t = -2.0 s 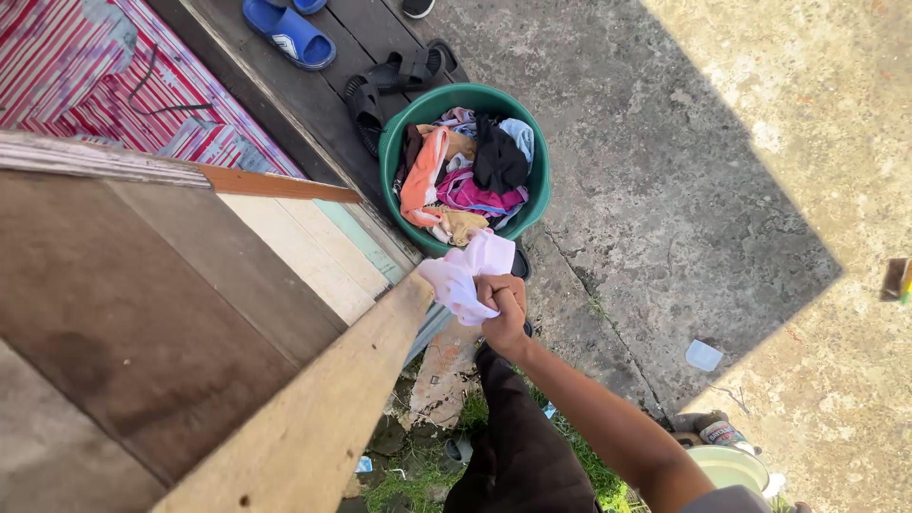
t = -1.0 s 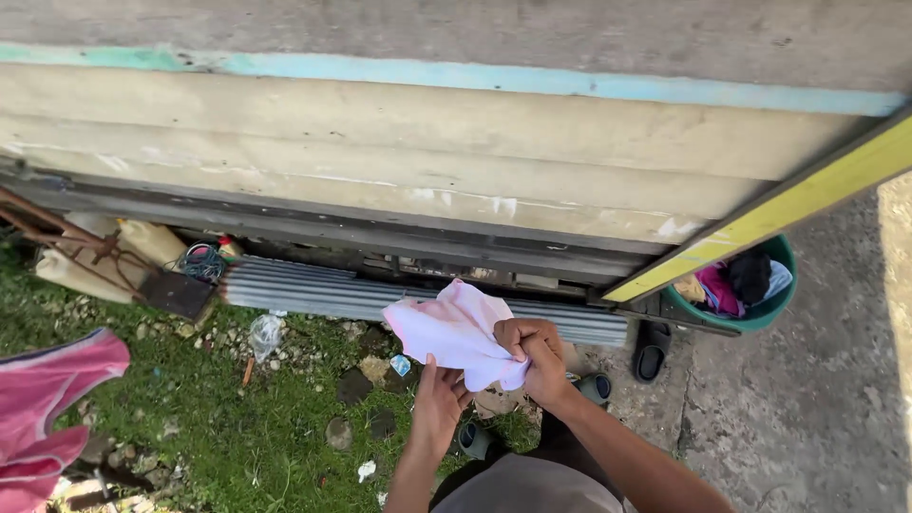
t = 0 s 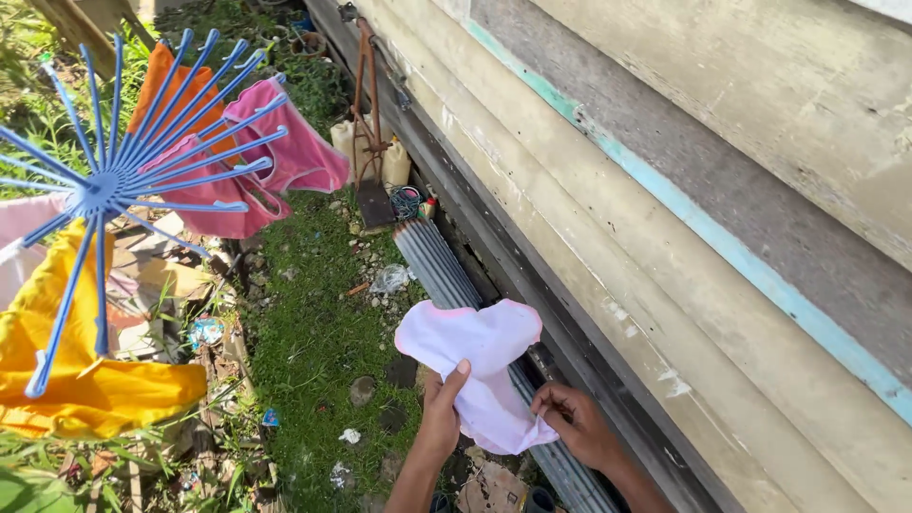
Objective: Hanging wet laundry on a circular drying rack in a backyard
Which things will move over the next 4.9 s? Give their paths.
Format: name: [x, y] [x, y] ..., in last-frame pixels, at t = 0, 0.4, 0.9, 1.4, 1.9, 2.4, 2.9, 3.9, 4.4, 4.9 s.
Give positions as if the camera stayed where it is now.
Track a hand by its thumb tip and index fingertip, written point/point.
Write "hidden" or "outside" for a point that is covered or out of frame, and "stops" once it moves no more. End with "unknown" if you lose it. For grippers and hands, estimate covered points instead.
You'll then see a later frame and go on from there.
pale pink underwear with pink trim: [473, 363] [466, 384] [465, 407] [460, 406] [464, 405] [492, 405] [504, 391] [532, 416] [527, 399] [471, 357]
left hand: [465, 367]/[456, 345] [475, 403]/[450, 373] [470, 427]/[457, 418] [467, 426]/[435, 413] [470, 422]/[437, 393] [488, 432]/[469, 403] [509, 421]/[494, 447] [480, 391]/[478, 373] [476, 400]/[465, 384] [433, 380]/[414, 365]
right hand: [543, 407]/[532, 413] [534, 402]/[527, 401] [520, 409]/[507, 403] [524, 388]/[506, 394] [531, 359]/[507, 367] [540, 329]/[493, 356] [537, 345]/[516, 351] [538, 351]/[518, 357] [541, 333]/[520, 337] [492, 313]/[477, 318]

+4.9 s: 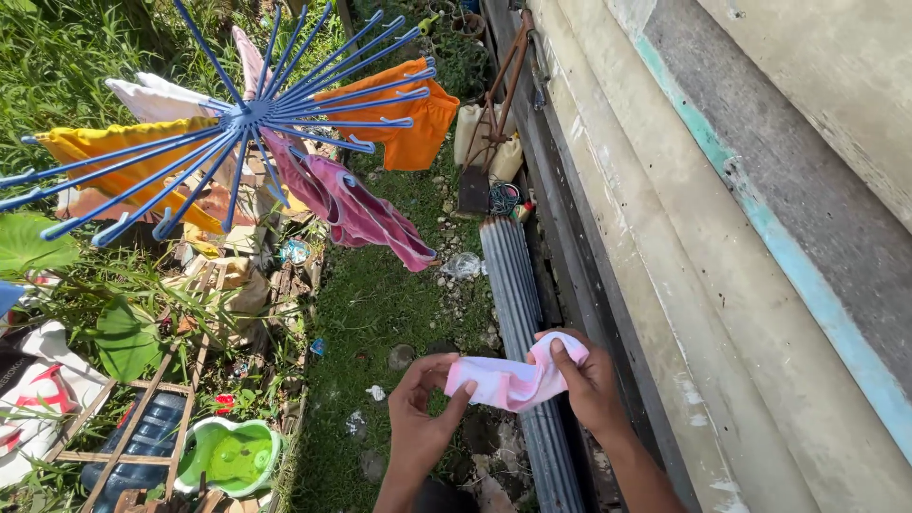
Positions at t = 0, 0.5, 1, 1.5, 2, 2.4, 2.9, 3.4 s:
pale pink underwear with pink trim: [516, 376] [458, 335] [408, 288] [420, 229] [454, 161] [456, 148] [446, 137] [426, 125]
left hand: [471, 383]/[458, 360] [445, 339]/[443, 314] [409, 317]/[394, 273] [427, 253]/[410, 219] [405, 196]/[399, 178] [381, 173]/[376, 162] [347, 192]/[345, 183] [332, 223]/[339, 217]
right hand: [554, 342]/[536, 340] [460, 293]/[445, 295] [420, 262]/[408, 275] [418, 217]/[422, 226] [455, 142]/[465, 156] [459, 124]/[465, 137] [450, 109]/[452, 121] [434, 92]/[433, 106]

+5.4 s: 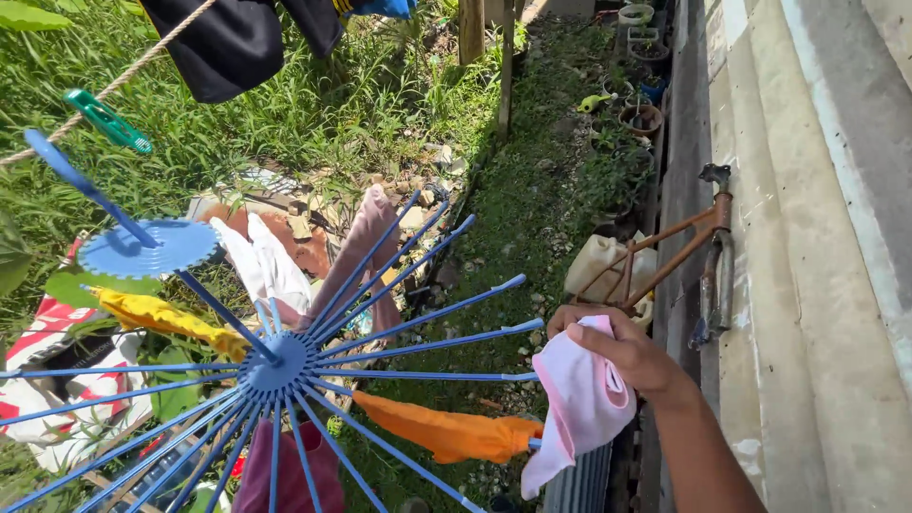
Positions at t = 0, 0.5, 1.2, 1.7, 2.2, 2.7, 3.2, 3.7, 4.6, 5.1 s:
pale pink underwear with pink trim: [580, 399] [565, 356] [558, 344] [541, 342] [560, 334] [579, 328] [570, 337] [576, 360] [522, 398] [498, 450]
blue circular drying rack: hidden hidden [283, 350] [282, 345] [278, 335] [275, 346] [274, 343] [272, 340] [271, 346] [260, 349]
right hand: [565, 329]/[579, 360] [551, 299]/[568, 326] [539, 288]/[521, 316] [517, 288]/[502, 312] [550, 273]/[539, 302] [568, 270]/[555, 289] [558, 282]/[560, 302] [544, 297]/[569, 313] [496, 354]/[512, 374] [461, 409]/[484, 428]

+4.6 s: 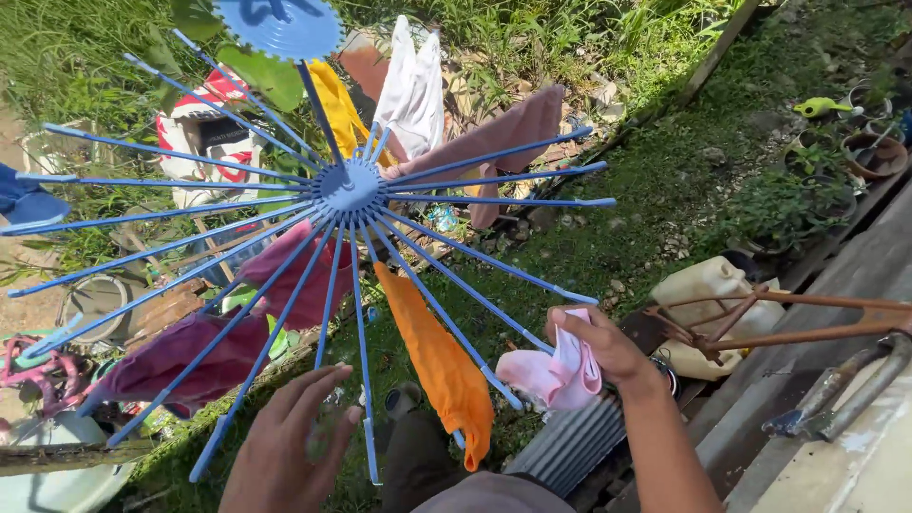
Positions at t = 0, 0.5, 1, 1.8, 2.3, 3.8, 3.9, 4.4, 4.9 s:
pale pink underwear with pink trim: [556, 369] [506, 401] [499, 433] [529, 444] [587, 422] [563, 418] [569, 418] [572, 385] [552, 384]
blue circular drying rack: [349, 188] [338, 185] [355, 198] [357, 194] [355, 188] [373, 194] [368, 192] [359, 180] [360, 182]
left hand: [356, 415]/[351, 369] [460, 416]/[462, 379] [427, 411]/[428, 386] [488, 417]/[481, 386] [436, 420]/[440, 386] [510, 438]/[520, 402] [515, 418]/[528, 379] [528, 398]/[517, 365] [483, 414]/[467, 383]
right hand: [554, 314]/[559, 342] [491, 344]/[503, 374] [487, 366]/[509, 397] [513, 397]/[518, 428] [577, 350]/[599, 378] [563, 368]/[569, 394] [566, 357]/[587, 387] [568, 341]/[574, 364] [539, 355]/[535, 368]

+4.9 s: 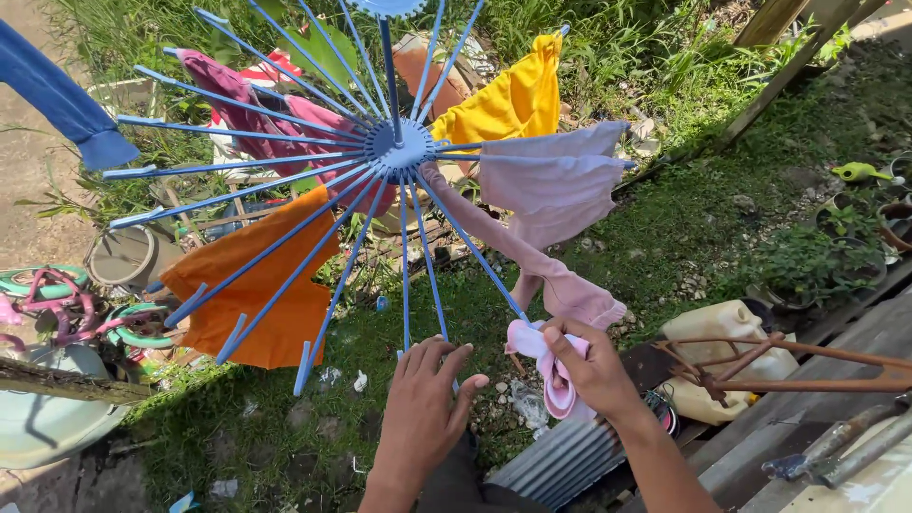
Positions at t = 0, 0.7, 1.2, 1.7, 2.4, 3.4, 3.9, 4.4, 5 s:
pale pink underwear with pink trim: [553, 365] [497, 388] [486, 393] [494, 395] [517, 398] [456, 381] [436, 344] [421, 309] [417, 286]
left hand: [482, 379]/[471, 350] [480, 360]/[470, 333] [459, 357]/[457, 369] [464, 379]/[473, 384] [484, 378]/[481, 385] [420, 338]/[428, 344] [399, 316]/[409, 321] [391, 279]/[407, 288] [397, 263]/[407, 267]
right hand: [545, 333]/[538, 348] [497, 359]/[495, 377] [497, 357]/[478, 374] [498, 379]/[476, 367] [524, 374]/[529, 390] [459, 360]/[456, 364] [441, 317]/[437, 322] [420, 280]/[424, 287] [414, 260]/[420, 266]

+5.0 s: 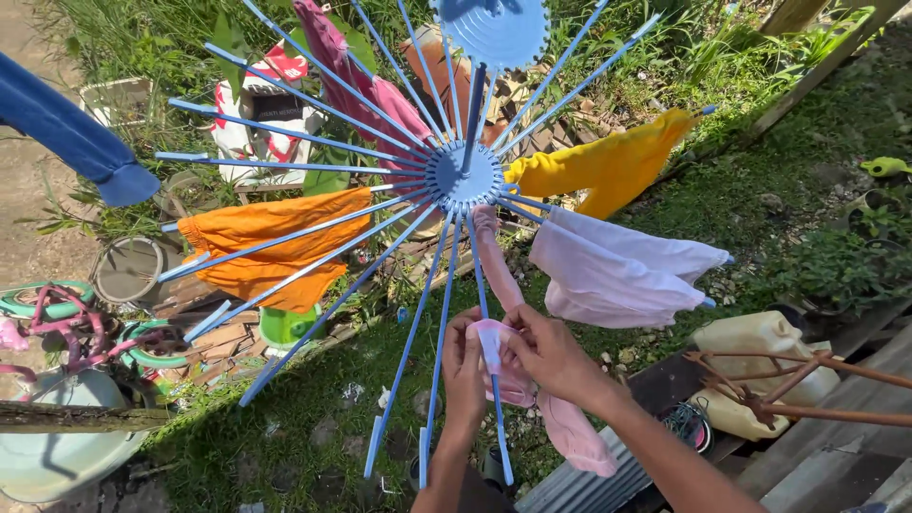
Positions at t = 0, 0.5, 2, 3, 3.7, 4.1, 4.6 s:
pale pink underwear with pink trim: [499, 359] [502, 381] [480, 382] [485, 435] [497, 442] [491, 442] [481, 432]
left hand: [473, 330]/[481, 331] [478, 361]/[470, 334] [478, 462]/[483, 431] [487, 448]/[479, 408] [487, 453]/[494, 427] [490, 458]/[492, 447] [479, 432]/[476, 426]
right hand: [498, 332]/[502, 337] [504, 341]/[503, 334] [531, 438]/[509, 400] [497, 500]/[502, 504] [504, 460]/[510, 484] [496, 446]/[500, 460] [487, 431]/[486, 437]

